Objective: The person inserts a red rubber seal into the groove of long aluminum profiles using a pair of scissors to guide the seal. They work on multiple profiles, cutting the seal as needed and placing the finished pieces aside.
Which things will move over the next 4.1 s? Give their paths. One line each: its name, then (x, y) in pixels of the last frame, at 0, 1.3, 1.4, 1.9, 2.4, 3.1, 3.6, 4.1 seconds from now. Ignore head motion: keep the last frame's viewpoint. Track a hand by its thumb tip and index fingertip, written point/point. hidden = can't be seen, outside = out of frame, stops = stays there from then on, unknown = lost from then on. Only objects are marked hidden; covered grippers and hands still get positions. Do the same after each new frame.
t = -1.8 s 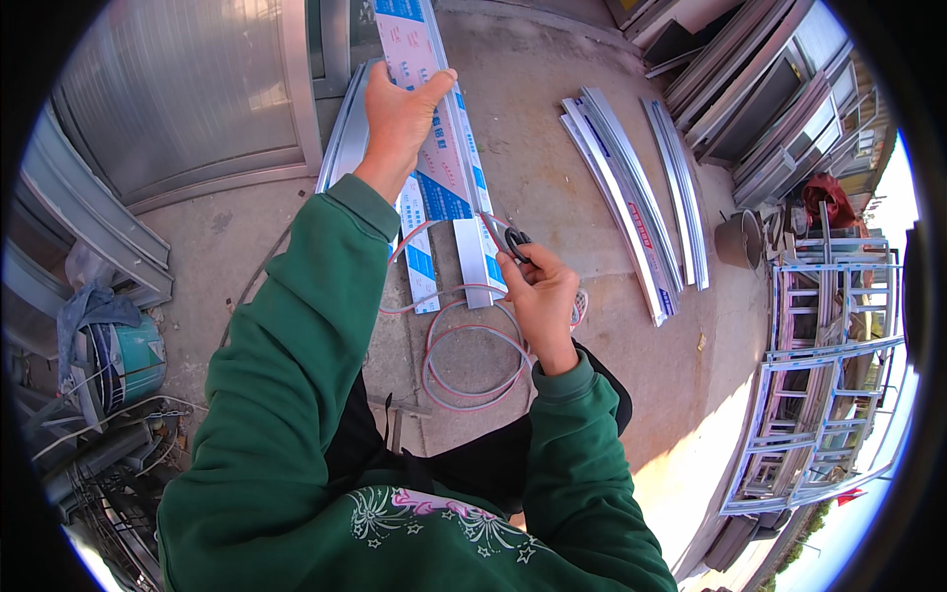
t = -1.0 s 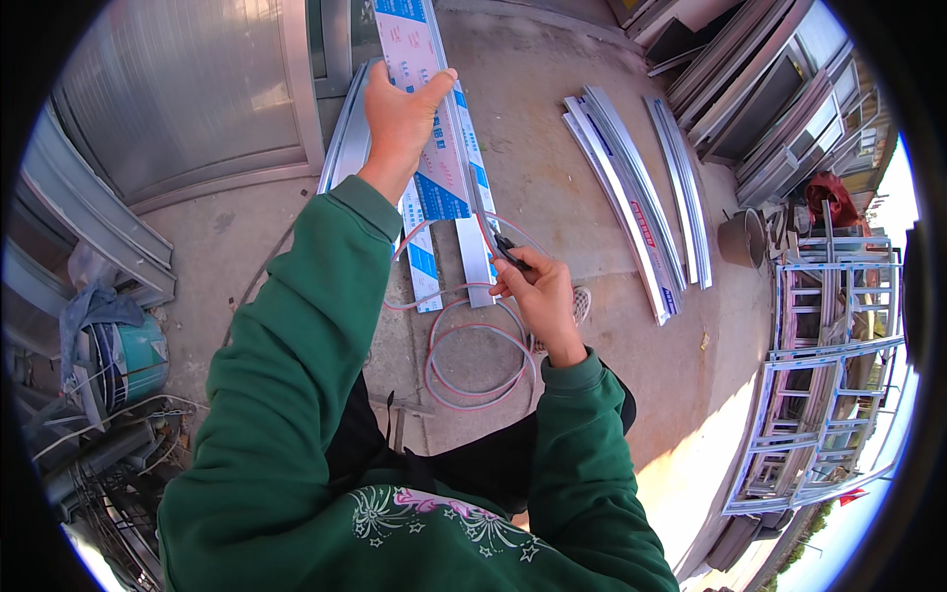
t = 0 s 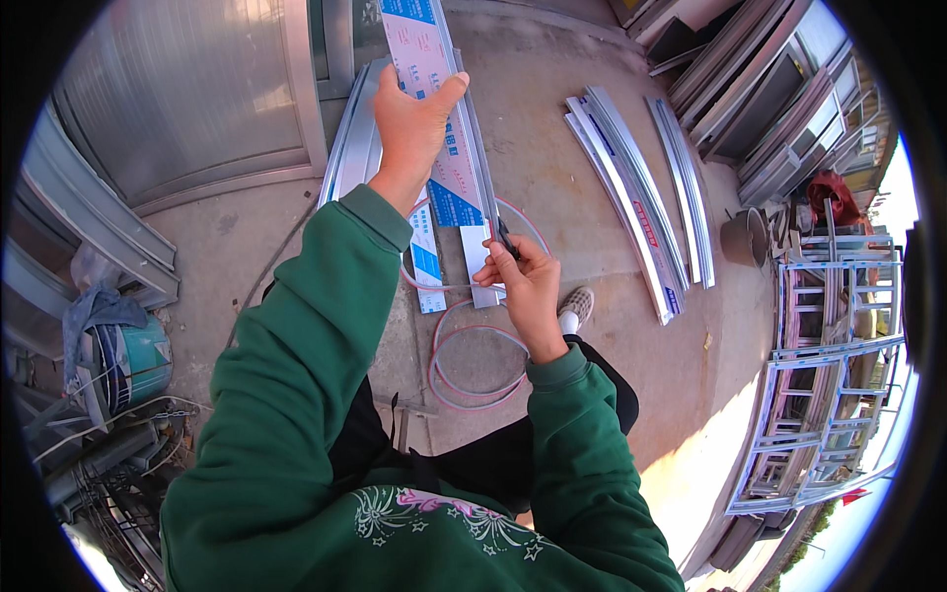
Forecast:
aluminum profile with blue and white printed film: (434, 81) (438, 82) (445, 77) (428, 36) (440, 26) (382, 75) (402, 89) (404, 90)
black-handled scissors: (506, 237) (504, 233) (502, 233) (501, 249) (520, 229) (503, 266) (505, 250) (506, 240)
red and grey rubber seal strip: (479, 333) (493, 319) (498, 315) (498, 325) (497, 324) (494, 331) stops
left hand: (464, 76)/(430, 71) (469, 78)/(435, 73) (472, 82)/(439, 76) (469, 86)/(437, 74) (491, 92)/(449, 71) (398, 33)/(380, 44) (418, 37)/(389, 47) (408, 37)/(386, 50)
right hand: (493, 247)/(484, 250) (492, 244)/(485, 247) (492, 249)/(483, 251) (491, 258)/(482, 260) (507, 252)/(504, 253) (497, 291)/(494, 286) (498, 275)/(498, 272) (498, 268)/(495, 264)

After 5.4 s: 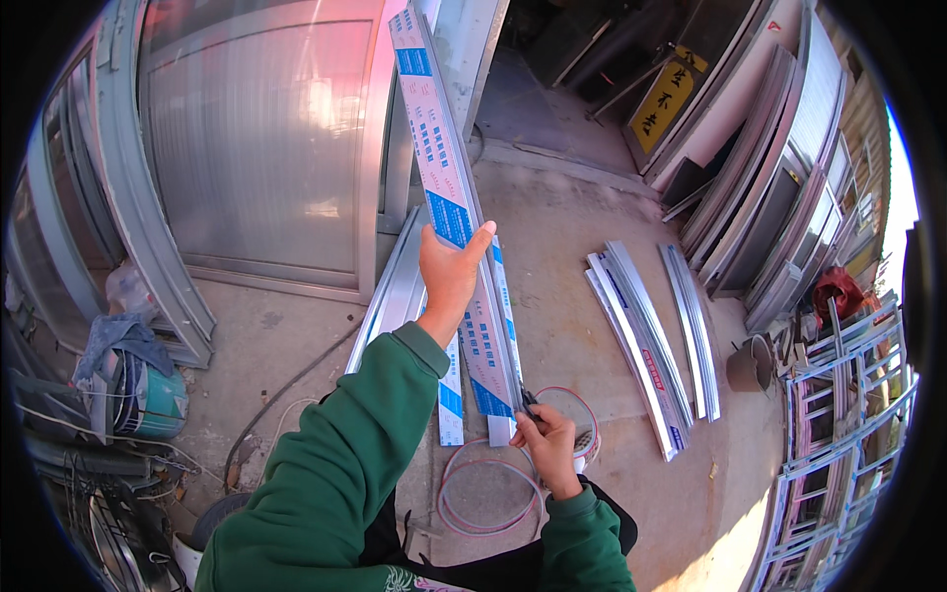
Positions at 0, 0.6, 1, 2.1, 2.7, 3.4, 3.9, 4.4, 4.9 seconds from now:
aluminum profile with blue and white printed film: (450, 215) (463, 218) (461, 219) (373, 236) (354, 240) (345, 242) (362, 249) stops
black-handled scissors: (528, 401) (535, 405) (538, 402) (501, 403) (487, 385) (462, 430) (461, 436) (461, 423) (461, 423)
red and grey rubber seal strip: (500, 474) (502, 476) (502, 474) (472, 467) stops
left hand: (486, 224)/(458, 229) (501, 231)/(471, 235) (500, 231)/(470, 232) (391, 213)/(375, 211) (372, 217)/(361, 217) (355, 213)/(349, 214) (359, 210)/(354, 214) (358, 206)/(354, 211) (366, 210)/(360, 211)
right hand: (518, 418)/(517, 415) (526, 421)/(522, 419) (525, 418)/(525, 414) (500, 397)/(480, 406) (484, 376)/(471, 390) (461, 428)/(457, 440) (459, 442)/(463, 446) (412, 469)/(428, 441) (520, 404)/(508, 403)

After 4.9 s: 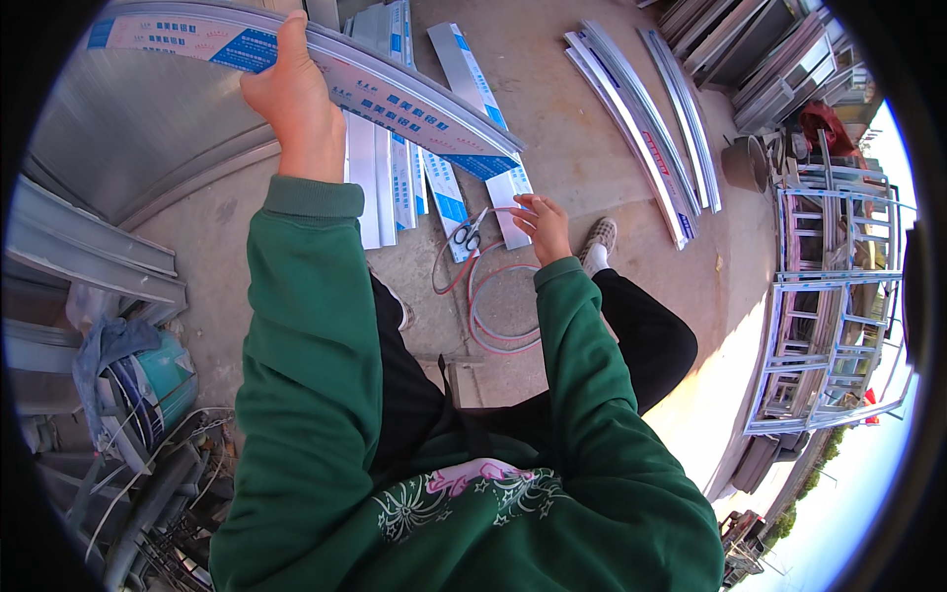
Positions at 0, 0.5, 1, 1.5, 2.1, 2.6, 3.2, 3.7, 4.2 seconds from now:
aluminum profile with blue and white printed film: (303, 59) (368, 86) (390, 105) (328, 81) (344, 71) (309, 48) (290, 57) (287, 58) (334, 43)
red and grey rubber seal strip: (496, 289) (509, 290) (509, 292) (506, 269) (775, 350) (627, 270) (573, 285) stops
left hand: (296, 17)/(287, 25) (293, 13)/(299, 22) (299, 9)/(304, 15) (296, 12)/(296, 26) (326, 12)/(313, 7) (319, 0)/(304, 19) (297, 5)/(286, 26) (295, 7)/(283, 26) outside/(342, 7)
right hand: (533, 200)/(519, 200) (495, 318)/(495, 318) (486, 320)/(484, 319) (482, 282)/(480, 283) (714, 161)/(701, 150) (592, 190)/(572, 176) (530, 235)/(514, 221) (528, 237)/(513, 216) (529, 237)/(515, 247)

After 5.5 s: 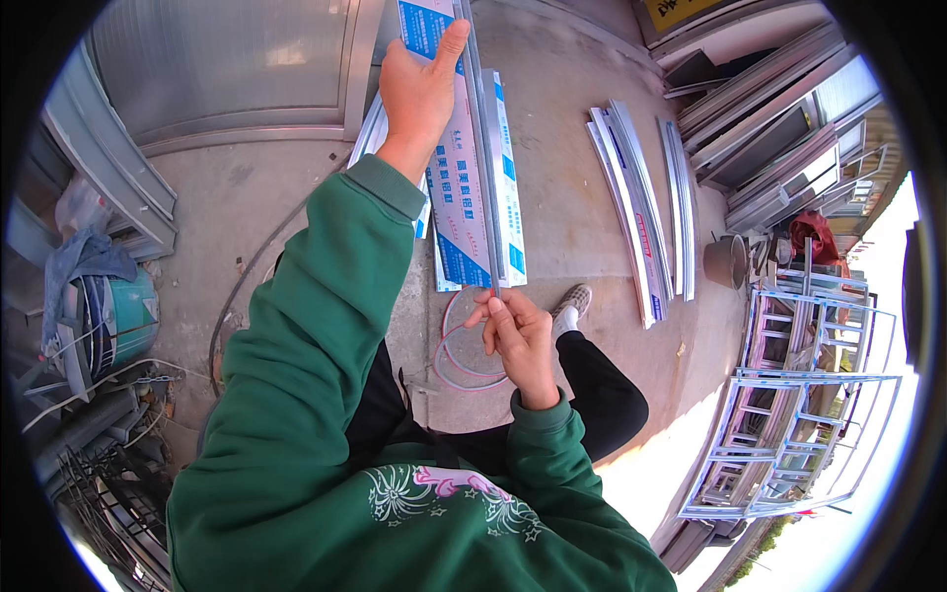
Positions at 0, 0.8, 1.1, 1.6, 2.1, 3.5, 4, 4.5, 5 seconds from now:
aluminum profile with blue and white printed film: (451, 89) (446, 43) (419, 35) (415, 49) (415, 53) (441, 32) (441, 41) (473, 82) (465, 66)
red and grey rubber seal strip: (473, 343) (470, 350) (477, 339) (477, 342) (472, 344) (474, 343) (482, 346) (503, 331) (503, 331)
left hand: (465, 30)/(434, 55) (476, 36)/(442, 58) (447, 26)/(417, 48) (433, 13)/(402, 35) (435, 13)/(403, 38) (483, 43)/(442, 61) (489, 43)/(443, 56) (470, 47)/(460, 49) (489, 66)/(465, 60)
right hand: (493, 310)/(475, 308) (490, 317)/(473, 313) (487, 344)/(471, 342) (508, 320)/(497, 315) (501, 312)/(485, 310) (492, 299)/(479, 293) (489, 296)/(478, 289) (465, 284)/(463, 289) (447, 273)/(457, 282)

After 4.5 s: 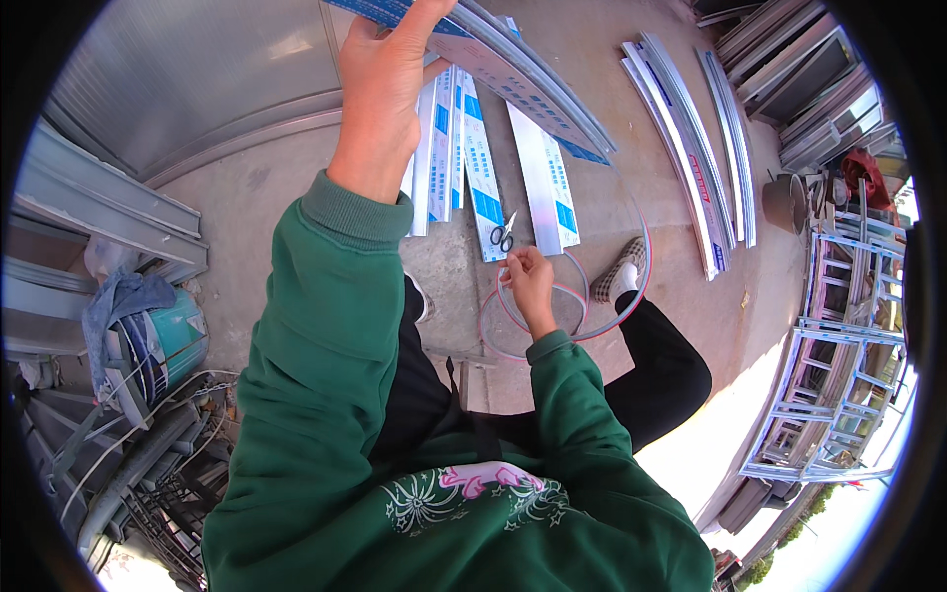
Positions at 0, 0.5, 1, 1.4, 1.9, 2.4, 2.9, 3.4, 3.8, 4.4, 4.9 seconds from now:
aluminum profile with blue and white printed film: (459, 37) (497, 9) (449, 33) (462, 50) (499, 44) (588, 95) (654, 123) (636, 120) (639, 122) (620, 95) (557, 119)
black-handled scissors: (505, 234) (500, 237) (527, 223) (556, 219) (495, 248) stops
left hand: outside/(433, 2) (473, 14)/(445, 12) (438, 20)/(409, 23) (459, 33)/(431, 36) (488, 39)/(452, 26) (543, 67)/(503, 48) (603, 93)/(561, 64) (586, 88)/(553, 67) (589, 89)/(553, 67) (632, 146)/(587, 121) (636, 226)/(622, 199)
right hand: (510, 256)/(509, 261) (494, 239)/(506, 247) (532, 227)/(512, 222) (567, 220)/(542, 223) (512, 251)/(511, 252) (751, 524)/(774, 506) (778, 507)/(807, 484) (768, 507)/(797, 481) (762, 517)/(797, 488) (595, 195)/(597, 185) (569, 209)/(576, 205)

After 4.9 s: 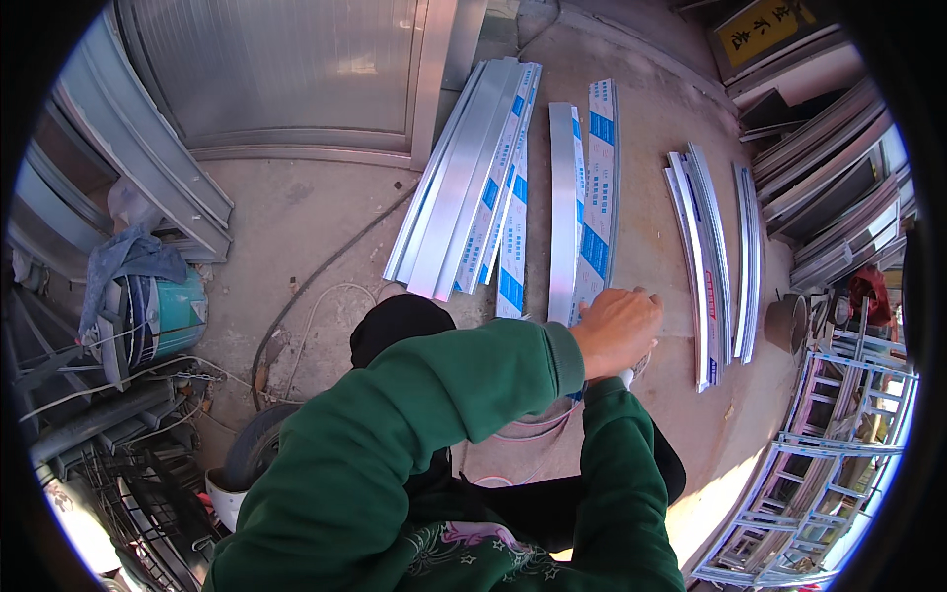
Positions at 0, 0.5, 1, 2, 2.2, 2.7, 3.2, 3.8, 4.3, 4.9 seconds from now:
aluminum profile with blue and white printed film: (598, 222) (552, 216) (557, 211) (433, 12) (352, 3) (382, 15) (381, 26) (492, 77) stops
red and grey rubber seal strip: (533, 425) (533, 425) (533, 425) (533, 425) (533, 425) (533, 425) (533, 425) (533, 425) (533, 425) (518, 389)
aluminum profile with bare silver face: (564, 207) (564, 207) (564, 207) (564, 207) (564, 207) (564, 207) (583, 206) (622, 256) (644, 263) (554, 210)
left hand: (648, 342)/(642, 315) (631, 341)/(635, 324) (634, 332)/(640, 314) (476, 96)/(426, 85) (384, 96)/(344, 91) (401, 73)/(363, 66) (376, 71)/(331, 59) (563, 168)/(528, 136) (670, 247)/(644, 204) (602, 156)/(579, 142)
right hand: (586, 308)/(593, 304) (544, 295)/(551, 296) (541, 290)/(547, 292) (509, 254)/(517, 240) (517, 291)/(518, 283) (554, 300)/(556, 296) (541, 302)/(573, 288) (574, 282)/(549, 273) (615, 358)/(564, 294) (574, 354)/(578, 353)

